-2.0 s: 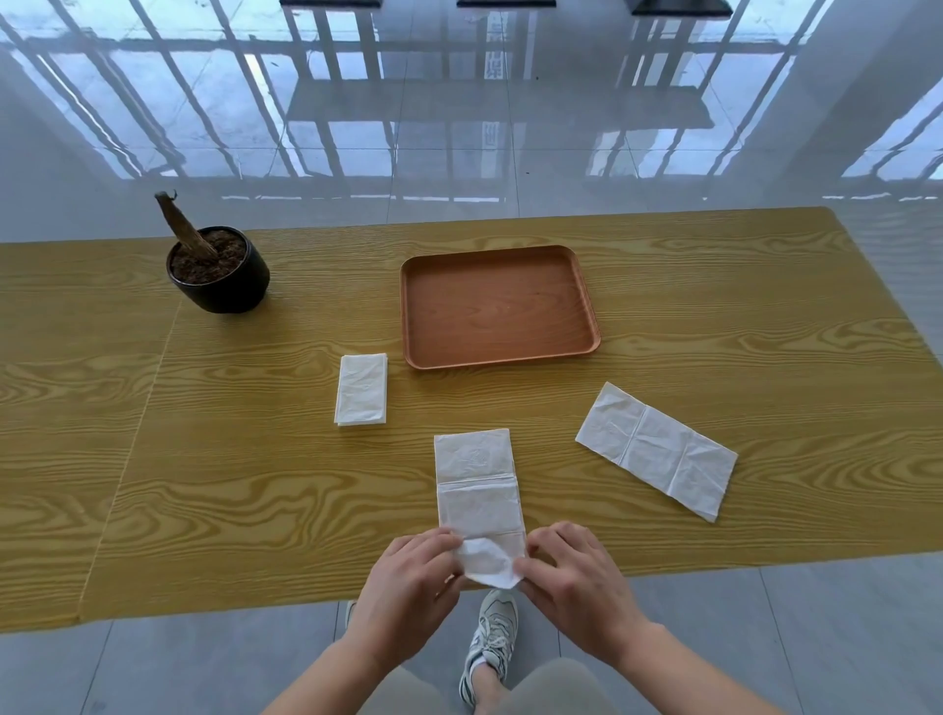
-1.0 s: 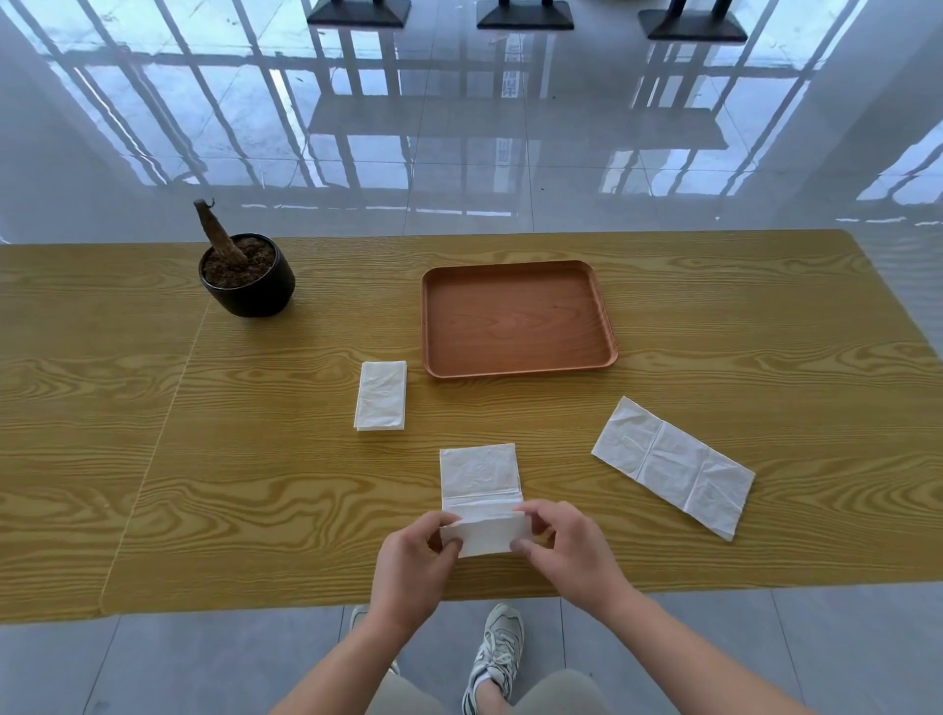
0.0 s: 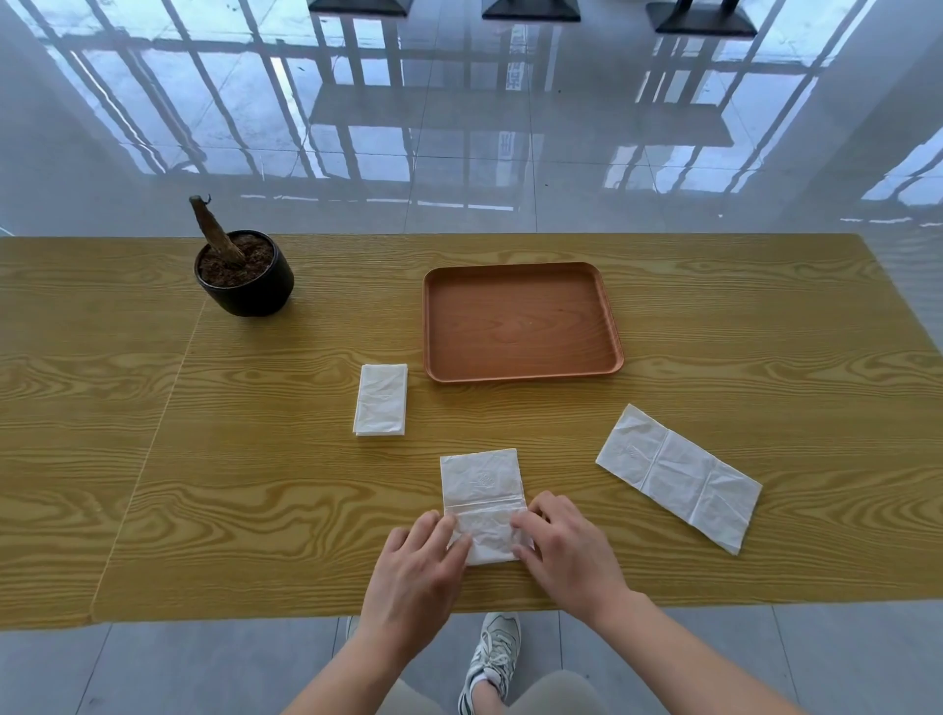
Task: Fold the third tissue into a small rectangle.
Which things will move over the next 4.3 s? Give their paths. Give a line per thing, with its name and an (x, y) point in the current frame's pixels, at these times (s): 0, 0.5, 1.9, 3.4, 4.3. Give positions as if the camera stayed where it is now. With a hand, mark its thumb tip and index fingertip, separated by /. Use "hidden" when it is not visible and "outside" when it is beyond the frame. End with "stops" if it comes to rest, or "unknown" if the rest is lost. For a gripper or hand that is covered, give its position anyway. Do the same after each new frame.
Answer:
white paper tissue: (485, 506) (485, 505) (484, 529) (486, 538) (477, 537)
left hand: (454, 565)/(461, 543) (459, 583)/(468, 558) (450, 508)/(456, 505) (455, 568)/(453, 550) (453, 537)/(441, 537)
right hand: (515, 546)/(515, 528) (513, 524)/(513, 509) (508, 496)/(508, 495) (513, 515)/(510, 496) (509, 546)/(514, 544)

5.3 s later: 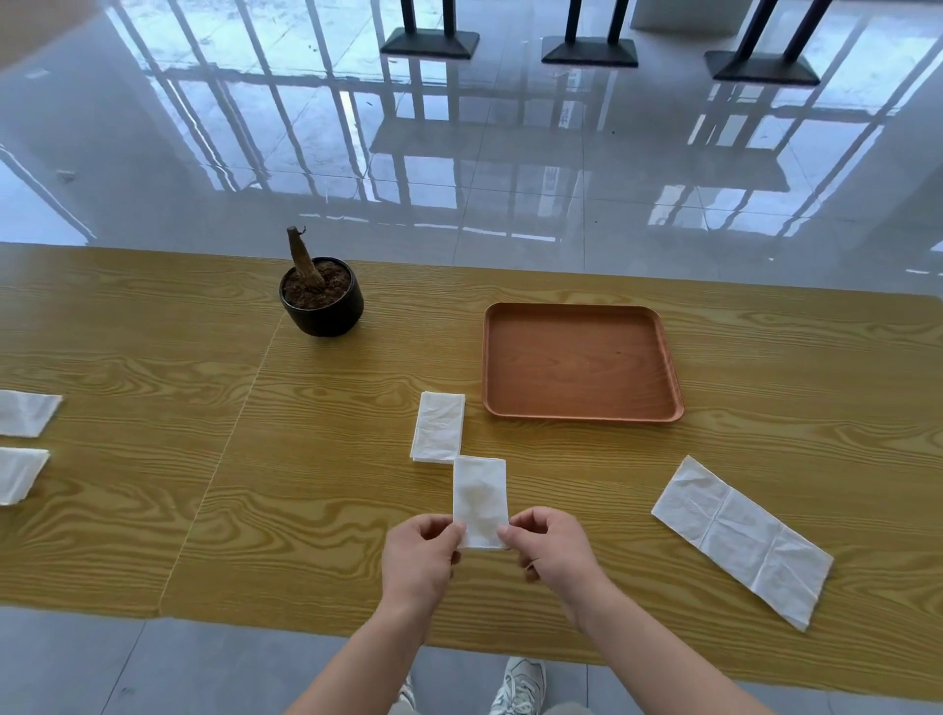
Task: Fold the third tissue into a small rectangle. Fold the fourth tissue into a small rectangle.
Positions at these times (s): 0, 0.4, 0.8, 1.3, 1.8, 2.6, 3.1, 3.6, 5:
white paper tissue: (480, 503) (444, 427) stops
white paper tissue: (741, 540) (741, 540) (741, 540) (741, 540) (741, 540) (743, 532) (696, 525) (595, 512) (564, 528)
left hand: (459, 521)/(463, 526) (425, 439)/(426, 443) (420, 433)/(419, 436) (421, 439)/(415, 436) (423, 432)/(415, 416) (534, 486)/(534, 460) (569, 522)/(559, 476) (551, 531)/(550, 491) (588, 661)/(575, 587)
right hand: (497, 527)/(503, 534) (459, 444)/(461, 453) (452, 436)/(456, 445) (451, 444)/(458, 447) (462, 441)/(468, 443) (682, 529)/(682, 510) (698, 562)/(690, 535) (599, 546)/(591, 517) (636, 570)/(630, 550)

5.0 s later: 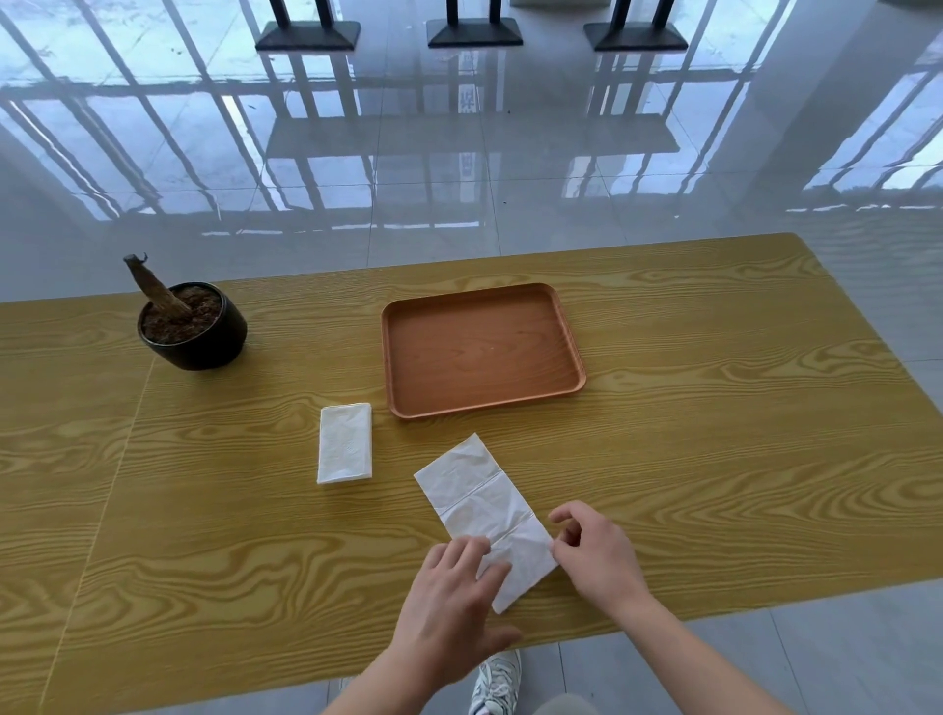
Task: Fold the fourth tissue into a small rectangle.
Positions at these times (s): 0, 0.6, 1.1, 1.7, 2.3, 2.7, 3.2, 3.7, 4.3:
white paper tissue: (486, 519) (477, 497) (470, 503) (472, 506) (472, 505) (474, 510) (476, 514) (477, 514) (473, 524)
left hand: (518, 647)/(501, 577) (480, 560)/(483, 566) (456, 534)/(451, 509) (450, 565)/(451, 533) (451, 603)/(457, 563) (453, 616)/(457, 567) (439, 495)/(428, 469) (448, 481)/(435, 449) (444, 482)/(443, 486)
right hand: (557, 544)/(549, 527) (560, 533)/(530, 504) (507, 520)/(522, 535) (513, 511)/(515, 496) (515, 541)/(515, 537) (514, 553)/(505, 533) (511, 472)/(515, 454) (505, 473)/(506, 465) (509, 483)/(503, 482)

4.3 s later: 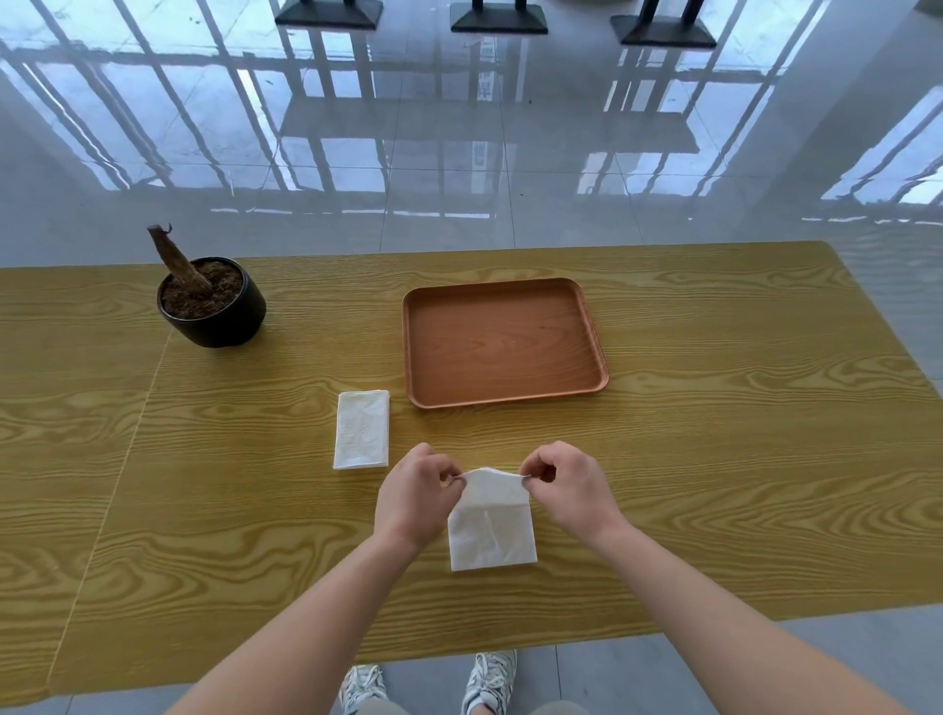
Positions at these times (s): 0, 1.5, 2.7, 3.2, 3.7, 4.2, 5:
white paper tissue: (491, 519) (489, 538) (496, 538) (493, 538) (487, 539) (481, 512) (445, 479)
left hand: (462, 475)/(460, 479) (465, 561)/(459, 555) (503, 606)/(480, 524) (490, 607)/(471, 529) (443, 582)/(425, 541) (455, 544)/(441, 531) (435, 509)/(430, 505)
right hand: (528, 480)/(522, 479) (533, 540)/(530, 526) (501, 597)/(502, 519) (509, 547)/(513, 496) (505, 523)/(511, 511) (504, 519)/(511, 518) (466, 489)/(470, 502)

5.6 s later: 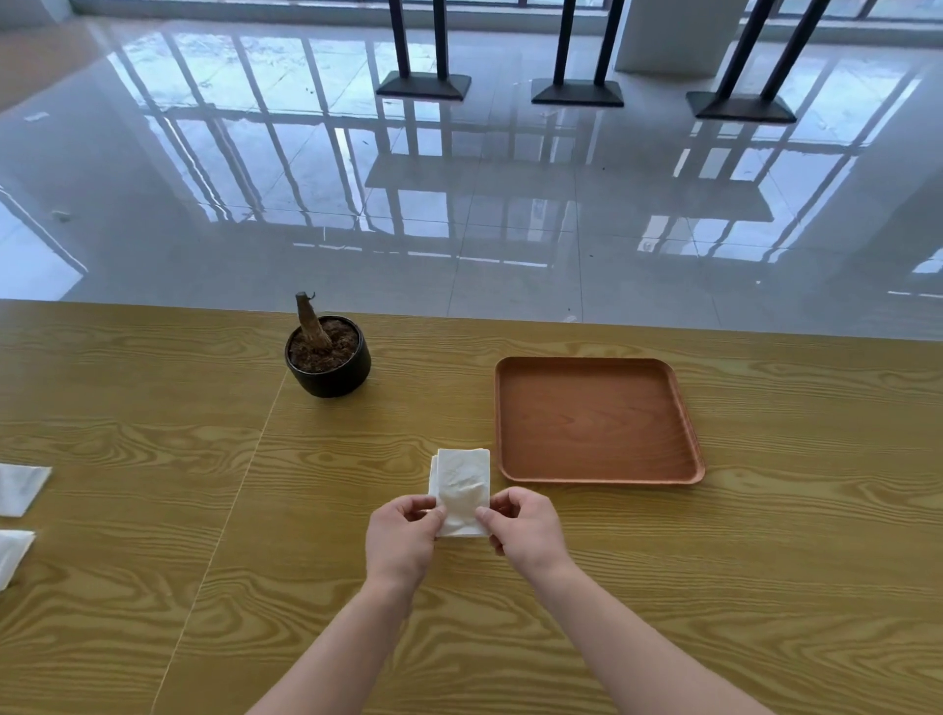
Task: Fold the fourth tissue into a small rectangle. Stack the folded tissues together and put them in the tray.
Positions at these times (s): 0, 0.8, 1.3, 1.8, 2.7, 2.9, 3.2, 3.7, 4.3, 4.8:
white paper tissue: (464, 491) (450, 490) (451, 491) (451, 492) (447, 518) (452, 520) (455, 516) (456, 519) (459, 523) (472, 512)
stack of folded white tissues: (454, 491) (454, 491) (454, 491) (452, 497) (448, 522) (452, 524) (456, 520) (457, 523) (460, 525) (472, 513)
left hand: (444, 510)/(443, 506) (432, 504)/(437, 505) (427, 511)/(412, 498) (435, 539)/(443, 540) (418, 515)/(408, 518) (420, 513)/(403, 514) (437, 526)/(444, 522) (428, 514)/(415, 518) (440, 526)/(438, 523) (449, 508)/(450, 509)
right hand: (478, 512)/(484, 518) (463, 510)/(470, 507) (479, 497)/(483, 492) (471, 460)/(462, 434) (477, 553)/(485, 507) (490, 543)/(498, 510) (501, 521)/(502, 512) (489, 522)/(494, 529) (488, 524)/(496, 518) (488, 516)/(494, 522)

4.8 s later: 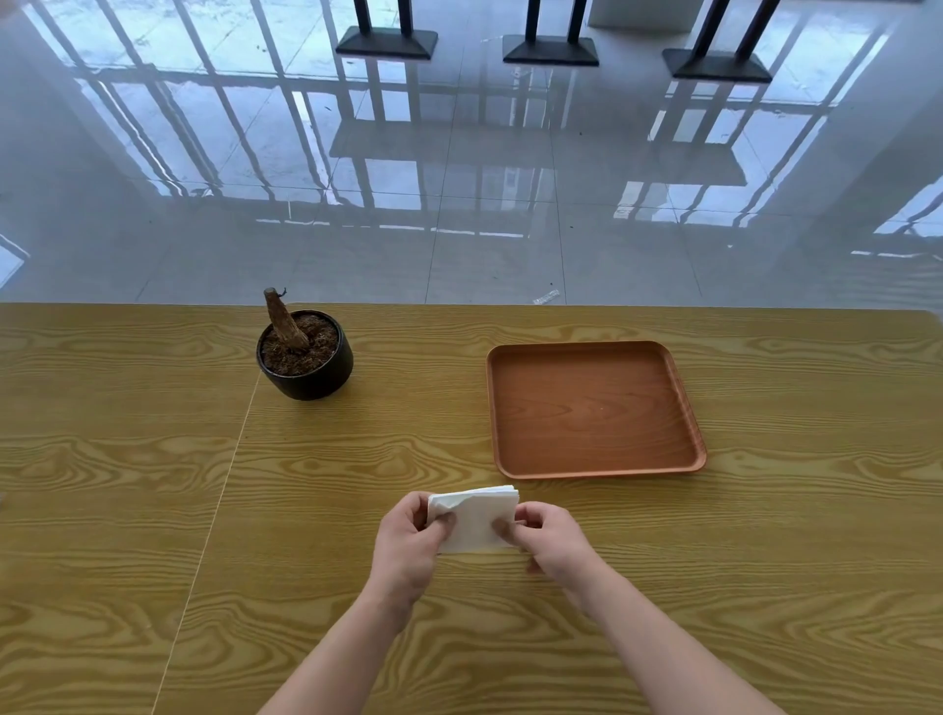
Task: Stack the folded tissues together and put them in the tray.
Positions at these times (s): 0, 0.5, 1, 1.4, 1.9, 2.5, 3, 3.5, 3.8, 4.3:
white paper tissue: (474, 519) (488, 495) (518, 453) (557, 413) (553, 384) (539, 381) (537, 377) (531, 365) stops
stack of folded white tissues: (474, 519) (488, 498) (517, 456) (557, 415) (553, 386) (540, 383) (537, 378) (532, 366) stops
left hand: (450, 517)/(451, 518) (463, 497)/(461, 480) (492, 462)/(477, 422) (530, 422)/(517, 409) (526, 392)/(522, 389) (518, 401)/(517, 384) (508, 408)/(509, 401) (503, 392)/(503, 392) (507, 395)/(505, 390) (504, 376)/(502, 359)
right hand: (492, 522)/(497, 526) (518, 504)/(527, 494) (549, 468)/(560, 463) (587, 426)/(595, 422) (578, 391)/(585, 387) (564, 389)/(576, 379) (562, 402)/(574, 387) (557, 388)/(567, 374) (556, 387)/(566, 373) (567, 367)/(573, 358)

